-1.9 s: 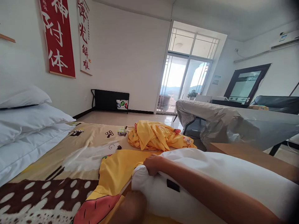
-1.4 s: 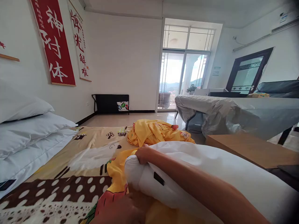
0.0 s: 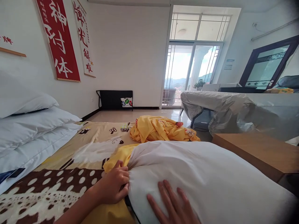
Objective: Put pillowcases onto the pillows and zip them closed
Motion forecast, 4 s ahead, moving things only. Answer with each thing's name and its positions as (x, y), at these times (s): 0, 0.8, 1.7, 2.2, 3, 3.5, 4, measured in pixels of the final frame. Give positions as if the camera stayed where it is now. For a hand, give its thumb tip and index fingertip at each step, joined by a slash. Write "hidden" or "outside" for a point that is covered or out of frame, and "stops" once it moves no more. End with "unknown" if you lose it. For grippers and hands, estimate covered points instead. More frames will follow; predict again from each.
white pillow: (206, 184) (194, 169) (193, 179) (185, 172) (189, 167) (193, 173) (190, 178)
yellow pillowcase with carrot print: (114, 184) (104, 169) (120, 187) (107, 174) (107, 165) (114, 169) (115, 182)
left hand: (126, 187)/(120, 191) (129, 177)/(124, 179) (139, 154)/(132, 163) (133, 171)/(127, 182) (126, 131)/(130, 130) (140, 149)/(143, 149) (86, 193)/(85, 198)
right hand: (160, 214)/(147, 200) (143, 189)/(134, 180) (157, 211)/(148, 204) (138, 145)/(139, 135) (140, 174)/(132, 153) (144, 156)/(141, 150) (162, 202)/(154, 187)

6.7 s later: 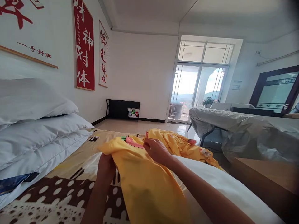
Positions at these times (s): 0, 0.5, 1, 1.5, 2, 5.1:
white pillow: (206, 184) (203, 182) (205, 184) (206, 186) (206, 184) (202, 197)
yellow pillowcase with carrot print: (145, 184) (147, 186) (144, 184) (142, 188) (135, 186) (141, 198)
left hand: (117, 150)/(118, 145) (125, 154)/(123, 154) (124, 154)/(124, 150) (123, 154)/(125, 155) (107, 156)/(107, 162) (105, 157)/(103, 159)
right hand: (142, 146)/(145, 152) (127, 147)/(133, 152) (126, 145)/(131, 151) (123, 151)/(123, 155) (126, 146)/(127, 149) (149, 159)/(154, 162)

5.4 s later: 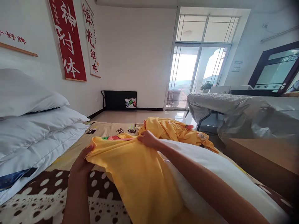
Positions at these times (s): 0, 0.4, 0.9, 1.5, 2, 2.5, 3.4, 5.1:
white pillow: (197, 175) (197, 172) (198, 184) (228, 148) (235, 173) (227, 185) (223, 178) (234, 177)
yellow pillowcase with carrot print: (140, 177) (137, 185) (140, 190) (143, 119) (144, 142) (137, 146) (133, 152) (137, 147)
left hand: (97, 144)/(99, 145) (100, 161)/(97, 162) (120, 157)/(115, 159) (120, 143)/(116, 150) (139, 154)/(139, 149) (107, 137)/(112, 134) (97, 139)/(102, 136) (111, 146)/(109, 146)

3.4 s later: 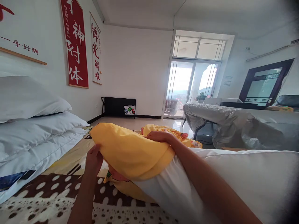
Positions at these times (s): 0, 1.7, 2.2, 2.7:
white pillow: (208, 180) (211, 175) (208, 175) (201, 172)
yellow pillowcase with carrot print: (131, 156) (135, 151) (138, 151) (136, 152)
left hand: (99, 142)/(103, 140) (110, 150)/(109, 151) (118, 151)/(118, 152) unknown
right hand: (144, 140)/(150, 142) (162, 142)/(162, 139) (160, 160)/(162, 135) (175, 145)/(172, 134)

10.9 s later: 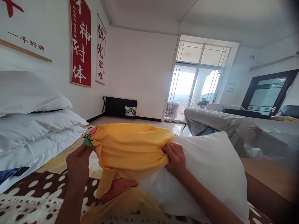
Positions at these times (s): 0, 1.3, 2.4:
yellow pillowcase with carrot print: (128, 159) (133, 160) (132, 168)
left hand: (93, 143)/(90, 142) (137, 174)/(143, 172) (148, 203)/(148, 200)
right hand: (165, 152)/(162, 155) (172, 153)/(167, 151) (149, 134)/(152, 141)

